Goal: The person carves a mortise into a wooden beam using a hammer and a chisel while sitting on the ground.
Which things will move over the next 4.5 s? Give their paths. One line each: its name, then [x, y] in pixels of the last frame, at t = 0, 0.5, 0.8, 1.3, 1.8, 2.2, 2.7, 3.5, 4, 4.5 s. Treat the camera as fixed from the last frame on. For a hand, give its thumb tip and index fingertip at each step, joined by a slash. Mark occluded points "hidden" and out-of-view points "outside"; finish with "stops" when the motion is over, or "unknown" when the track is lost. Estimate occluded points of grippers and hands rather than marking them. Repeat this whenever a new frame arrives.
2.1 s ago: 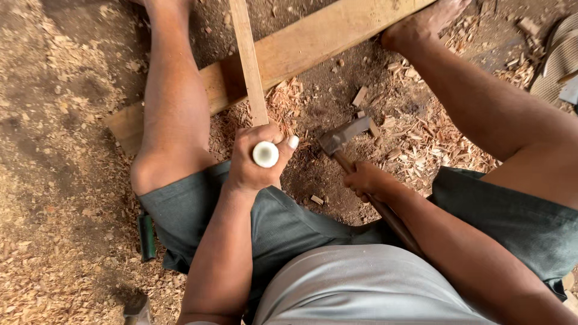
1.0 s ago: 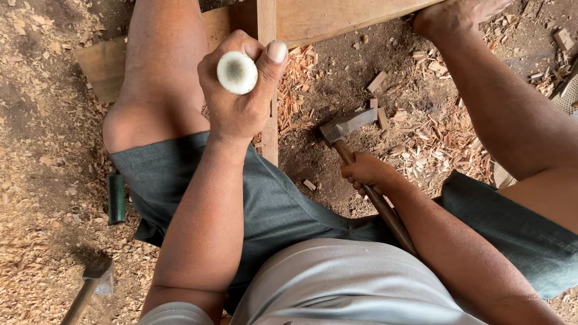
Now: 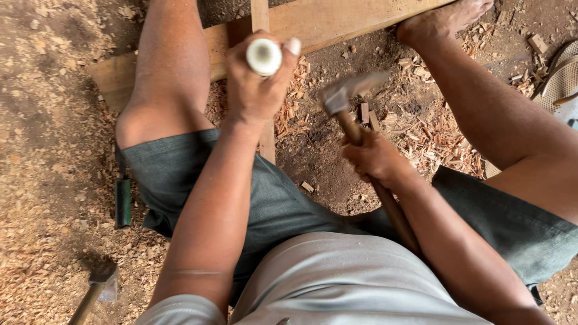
chisel with white handle: [264, 61] [275, 60] [271, 66] [265, 71] [234, 62] [242, 63] [250, 63] [254, 51] [277, 53] [264, 51]
adze-style hammer with wooden handle: [363, 146] [515, 132] [375, 98] [370, 93] [356, 167] stops
left hand: [294, 43]/[286, 62] [304, 50]/[293, 66] [300, 58]/[294, 62] [302, 73]/[286, 85] [262, 42]/[259, 65] [271, 41]/[265, 69] [283, 44]/[274, 69] [286, 32]/[279, 57] [307, 39]/[300, 58] [294, 38]/[286, 56]
right hand: [346, 154]/[347, 147] [437, 96]/[454, 75] [366, 110]/[373, 86] [367, 105]/[369, 91] [342, 172]/[345, 169] stops

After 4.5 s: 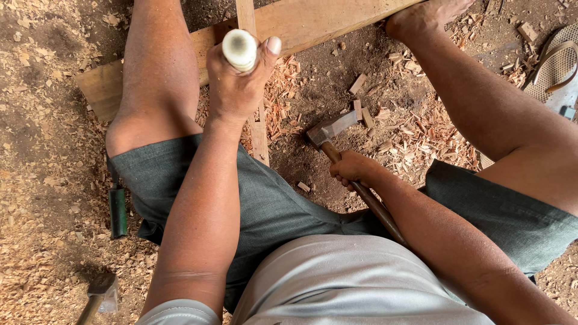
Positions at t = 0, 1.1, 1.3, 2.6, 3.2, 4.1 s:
chisel with white handle: [243, 58] [244, 84] [232, 79] [211, 74] [258, 81] [256, 81]
adze-style hammer with wooden handle: [344, 168] [337, 101] [354, 135] [344, 170] [341, 169] [386, 124]
left hand: [272, 44]/[266, 61] [274, 74]/[271, 78] [267, 78]/[254, 89] [236, 51]/[228, 74] [285, 74]/[275, 88] [280, 74]/[275, 78]
right hand: [332, 174]/[334, 171] [339, 107]/[343, 100] [342, 146]/[343, 133] [332, 177]/[335, 175] [329, 174]/[332, 171] [362, 124]/[367, 108]

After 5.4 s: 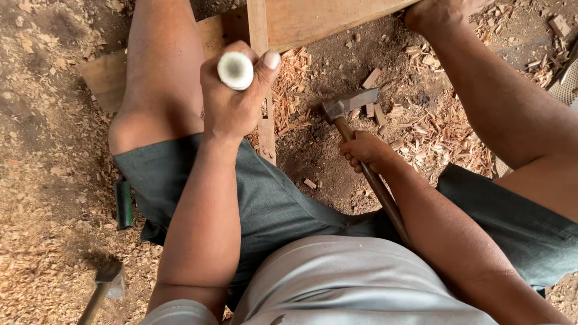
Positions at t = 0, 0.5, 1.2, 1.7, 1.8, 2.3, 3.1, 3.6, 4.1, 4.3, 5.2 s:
chisel with white handle: [239, 76] [225, 65] [252, 54] [249, 72] [255, 69] [252, 69] [228, 81] [225, 71] [265, 62] [248, 62] [258, 63]
adze-style hammer with wooden handle: [357, 149] [352, 150] [366, 115] [325, 99] [341, 99] [330, 103] [360, 157] [353, 159] [349, 160] [366, 133] [541, 189]
left hand: [270, 58]/[256, 83] [256, 41]/[245, 71] [280, 39]/[274, 57] [282, 61]/[281, 57] [282, 56]/[280, 60] [281, 65]/[283, 66] [254, 55]/[245, 82] [253, 44]/[243, 74] [293, 52]/[285, 66] [280, 49]/[273, 66] [289, 67]/[284, 72]
right hand: [340, 151]/[343, 150] [335, 151]/[338, 150] [346, 128]/[354, 112] [331, 107]/[335, 92] [335, 105]/[343, 79] [337, 113]/[335, 103] [342, 160]/[346, 158] [338, 165]/[342, 162] [332, 163]/[337, 158] [345, 138]/[350, 128] [431, 126]/[444, 91]

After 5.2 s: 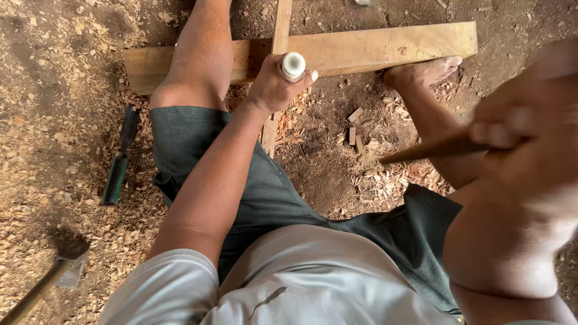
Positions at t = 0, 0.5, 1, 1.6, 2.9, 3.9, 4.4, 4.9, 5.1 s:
chisel with white handle: [290, 70] [288, 81] [256, 98] [283, 123] [282, 108] [281, 96] [279, 105] [255, 132] [268, 141]
adze-style hammer with wooden handle: [506, 131] [360, 125] [349, 175] [340, 185] [374, 128] [339, 116] [380, 140] [337, 192] [338, 192]
left hand: [315, 78]/[309, 82] [308, 95]/[303, 94] [286, 85]/[275, 99] [304, 126]/[293, 128] [308, 104]/[294, 107] [304, 97]/[299, 88] [304, 95]/[292, 104] [281, 115]/[274, 120] [290, 137]/[279, 140]
right hand: [442, 93]/[451, 71] [350, 135]/[351, 120] [335, 175]/[337, 175] [328, 187]/[330, 188] [359, 136]/[367, 124] [341, 121]/[344, 117] [358, 149]/[360, 137] [324, 194]/[328, 194] [323, 192]/[328, 194]

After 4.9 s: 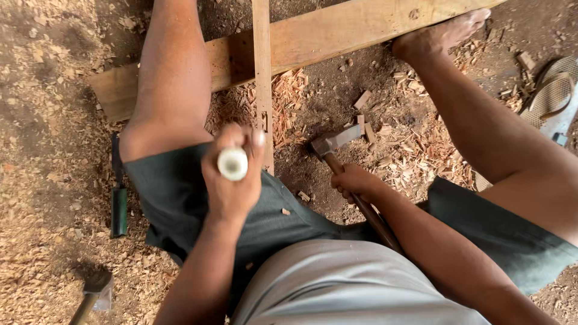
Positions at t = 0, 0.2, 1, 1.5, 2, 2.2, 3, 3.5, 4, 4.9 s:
chisel with white handle: [235, 159] [251, 169] [261, 161] [272, 158] [262, 161] [262, 162] [260, 97] [269, 96] [272, 96] [224, 103]
adze-style hammer with wooden handle: [348, 181] [348, 182] [349, 184] [349, 184] [347, 174] [357, 154] [403, 169] [404, 143] [363, 136] [351, 175]
left hand: [263, 132]/[255, 140] [277, 158]/[264, 165] [294, 161]/[277, 168] [310, 160]/[292, 165] [297, 156]/[279, 165] [293, 153]/[276, 159] [285, 97]/[277, 90] [299, 95]/[287, 98] [292, 101]/[288, 103] [246, 79]/[241, 98]
right hand: [334, 185]/[338, 184] [332, 185]/[338, 185] [333, 187]/[337, 186] [333, 186]/[336, 186] [333, 179]/[336, 177] [342, 161]/[345, 148] [378, 162]/[391, 152] [376, 158]/[381, 142] [354, 150]/[356, 134] [335, 176]/[337, 176]

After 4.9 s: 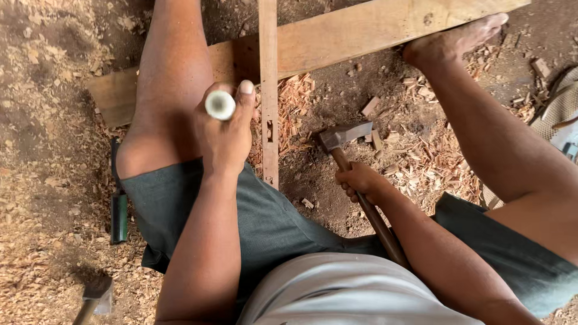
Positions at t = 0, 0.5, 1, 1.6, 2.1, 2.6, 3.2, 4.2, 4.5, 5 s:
chisel with white handle: [224, 107] [227, 90] [271, 184] [276, 177] [276, 181] [270, 162] [259, 120] [250, 174] [300, 185] [334, 174]
adze-style hammer with wooden handle: [353, 181] [352, 183] [355, 184] [353, 184] [353, 185] [391, 194] [357, 157] [370, 166] [362, 177] [378, 199]
left hand: [248, 82]/[243, 102] [252, 65]/[243, 93] [316, 192]/[292, 196] [318, 188]/[297, 189] [321, 190]/[299, 195] [296, 154]/[287, 149] [285, 110]/[285, 102] [293, 155]/[276, 156] [335, 182]/[318, 183] [379, 204]/[368, 183]
right hand: [337, 181]/[339, 181] [335, 183]/[335, 180] [338, 186]/[337, 182] [337, 186]/[337, 182] [337, 187]/[337, 182] [384, 171]/[371, 164] [361, 155]/[364, 157] [355, 169]/[358, 172] [347, 175]/[349, 178] [350, 172]/[350, 173]

